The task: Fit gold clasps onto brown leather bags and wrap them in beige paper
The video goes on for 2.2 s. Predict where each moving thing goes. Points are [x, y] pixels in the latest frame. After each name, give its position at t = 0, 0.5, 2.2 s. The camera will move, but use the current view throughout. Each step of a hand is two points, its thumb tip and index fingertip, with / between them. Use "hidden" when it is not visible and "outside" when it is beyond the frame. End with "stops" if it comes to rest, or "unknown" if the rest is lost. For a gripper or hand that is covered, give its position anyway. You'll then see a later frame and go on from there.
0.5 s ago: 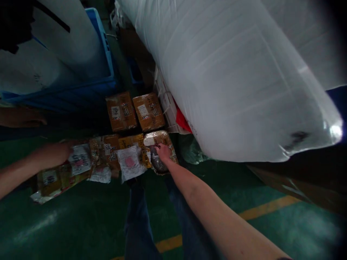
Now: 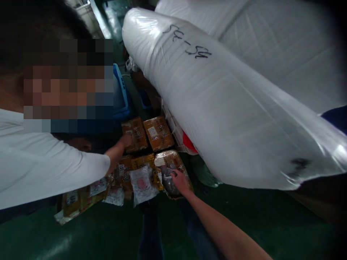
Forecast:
left hand: [136, 203]/[138, 202] [134, 171]/[131, 168] [137, 258]/[134, 233]
right hand: [173, 174]/[172, 171] [177, 188]/[175, 188] [173, 193]/[172, 194]

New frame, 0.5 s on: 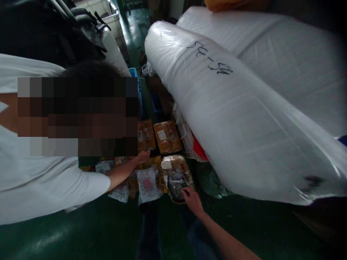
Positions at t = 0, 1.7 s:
left hand: [144, 170]/[141, 167] [147, 250]/[145, 227]

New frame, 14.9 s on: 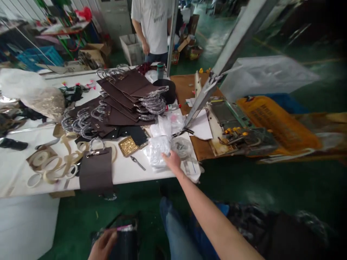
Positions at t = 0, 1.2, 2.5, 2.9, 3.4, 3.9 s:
left hand: [120, 223]/[116, 224] [155, 130]/[158, 129] [137, 110]/[131, 125] [156, 134]/[150, 136] [165, 135]/[160, 133] [163, 136]/[155, 125]
right hand: [162, 155]/[166, 154] [155, 120]/[159, 127] unknown

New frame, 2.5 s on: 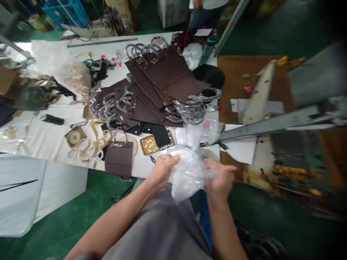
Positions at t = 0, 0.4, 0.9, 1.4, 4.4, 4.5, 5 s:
left hand: [181, 157]/[167, 166] [190, 167]/[181, 164] [201, 168]/[195, 160] [198, 170]/[191, 152] [203, 136]/[201, 141] [203, 135]/[201, 141] [199, 136]/[196, 142]

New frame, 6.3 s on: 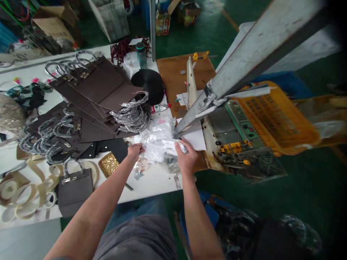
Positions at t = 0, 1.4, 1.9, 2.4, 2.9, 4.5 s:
clear plastic bag of white-wrapped clasps: [158, 151] hidden outside hidden hidden hidden

